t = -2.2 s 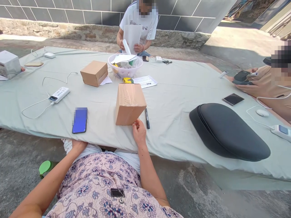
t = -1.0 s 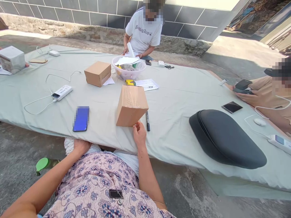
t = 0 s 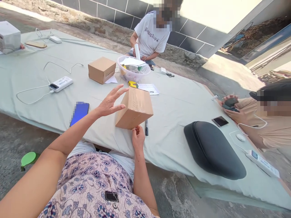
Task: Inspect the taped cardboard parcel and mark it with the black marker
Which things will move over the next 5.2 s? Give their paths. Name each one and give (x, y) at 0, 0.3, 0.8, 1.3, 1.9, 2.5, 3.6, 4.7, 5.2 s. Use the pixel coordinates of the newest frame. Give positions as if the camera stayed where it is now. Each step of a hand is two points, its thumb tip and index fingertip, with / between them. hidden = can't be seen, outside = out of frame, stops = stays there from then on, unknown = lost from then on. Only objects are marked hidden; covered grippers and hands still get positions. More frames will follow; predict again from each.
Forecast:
taped cardboard parcel: (135, 108) (136, 109) (132, 115) (135, 115) (135, 116) (128, 111) (126, 107) (129, 107) (130, 109)
left hand: (127, 107)/(128, 90) (134, 104)/(138, 96) (127, 110)/(124, 105) (133, 118)/(126, 110) (132, 120)/(126, 109) (125, 115)/(119, 105) (113, 111)/(109, 103) (111, 113)/(106, 107) (121, 120)/(108, 109)
right hand: (134, 128)/(134, 125) (134, 129)/(134, 125) (140, 126)/(142, 123) (138, 117)/(144, 113) (152, 124)/(156, 113) (139, 124)/(134, 118) (145, 126)/(142, 123) (137, 125)/(139, 121) (131, 124)/(144, 121)

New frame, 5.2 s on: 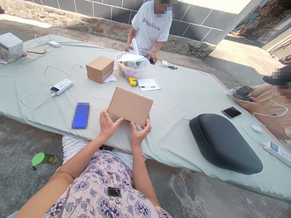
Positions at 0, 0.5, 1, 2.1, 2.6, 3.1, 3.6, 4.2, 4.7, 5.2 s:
taped cardboard parcel: (130, 107) (129, 105) (126, 109) (128, 109) (129, 109) (128, 115) (129, 114) stops
left hand: (121, 119)/(108, 108) (116, 115)/(108, 108) (115, 114)/(105, 104) (111, 113)/(107, 104) (118, 116)/(107, 104) (121, 117)/(108, 104) (123, 119)/(114, 110) (123, 119)/(114, 109) stops
right hand: (132, 121)/(145, 118) (143, 123)/(144, 118) (141, 124)/(141, 121) (138, 126)/(145, 122) (137, 126)/(144, 122) (136, 124)/(143, 122) (127, 121)/(138, 117) (143, 124)/(142, 118) (142, 126)/(147, 119) (138, 130)/(139, 129)

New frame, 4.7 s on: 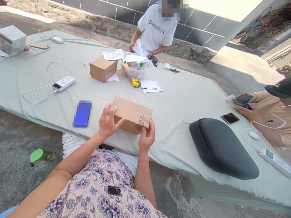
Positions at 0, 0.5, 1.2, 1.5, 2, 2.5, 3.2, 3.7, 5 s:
taped cardboard parcel: (131, 114) (131, 113) (131, 113) (134, 113) (131, 108) (131, 107) (131, 108) (129, 105) (132, 106)
left hand: (124, 119)/(116, 108) (123, 118)/(116, 108) (118, 114)/(112, 107) (111, 109)/(112, 109) (125, 127)/(113, 102) (129, 129)/(118, 103) (127, 129)/(117, 102) (129, 127)/(113, 103) (121, 105)/(125, 99)
right hand: (143, 127)/(149, 120) (138, 131)/(139, 130) (149, 130)/(149, 130) (147, 134)/(146, 131) (131, 123)/(126, 120) (132, 120)/(135, 115) (146, 115)/(140, 115) (136, 121)/(136, 117) (130, 122)/(134, 117)

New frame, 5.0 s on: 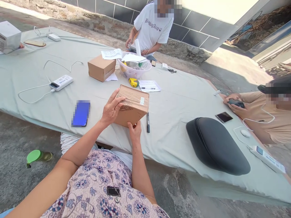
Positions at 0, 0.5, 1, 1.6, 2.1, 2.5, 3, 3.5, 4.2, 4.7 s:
black marker: (148, 122) (148, 122) (148, 122) (148, 119) (154, 123) (151, 123) (129, 123) (133, 127) (147, 131) (138, 126)
left hand: (120, 105)/(124, 98) (120, 107)/(121, 100) (127, 112)/(121, 100) (127, 112)/(121, 98) (127, 112)/(120, 97) (128, 112)/(121, 96) (128, 112)/(114, 92) stops
right hand: (129, 122)/(133, 117) (128, 122)/(133, 117) (130, 121)/(133, 116) (145, 120)/(144, 118) (154, 123)/(156, 119) (152, 126)/(154, 118) (125, 125)/(124, 118) (128, 128)/(128, 121) (142, 127)/(142, 123) (132, 126)/(134, 120)

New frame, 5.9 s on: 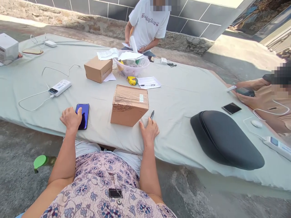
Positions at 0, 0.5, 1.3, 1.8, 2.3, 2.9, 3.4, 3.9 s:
black marker: (152, 116) (150, 119) (150, 118) (147, 122) stops
smartphone with blue screen: (83, 117) (86, 118) (88, 120) (87, 115) (110, 121) (120, 121) (121, 122) (82, 113)
left hand: (80, 109)/(75, 109) (82, 111)/(80, 112) (82, 112)/(84, 113) (81, 107)/(81, 107) (102, 110)/(101, 111) (108, 113)/(109, 112) (108, 113)/(109, 112) (75, 105)/(74, 106)
right hand: (141, 122)/(148, 118) (145, 122)/(149, 118) (151, 122)/(156, 119) (156, 128)/(154, 126) (117, 147)/(116, 130) (120, 146)/(120, 141) (120, 145)/(119, 139) (124, 138)/(122, 133)

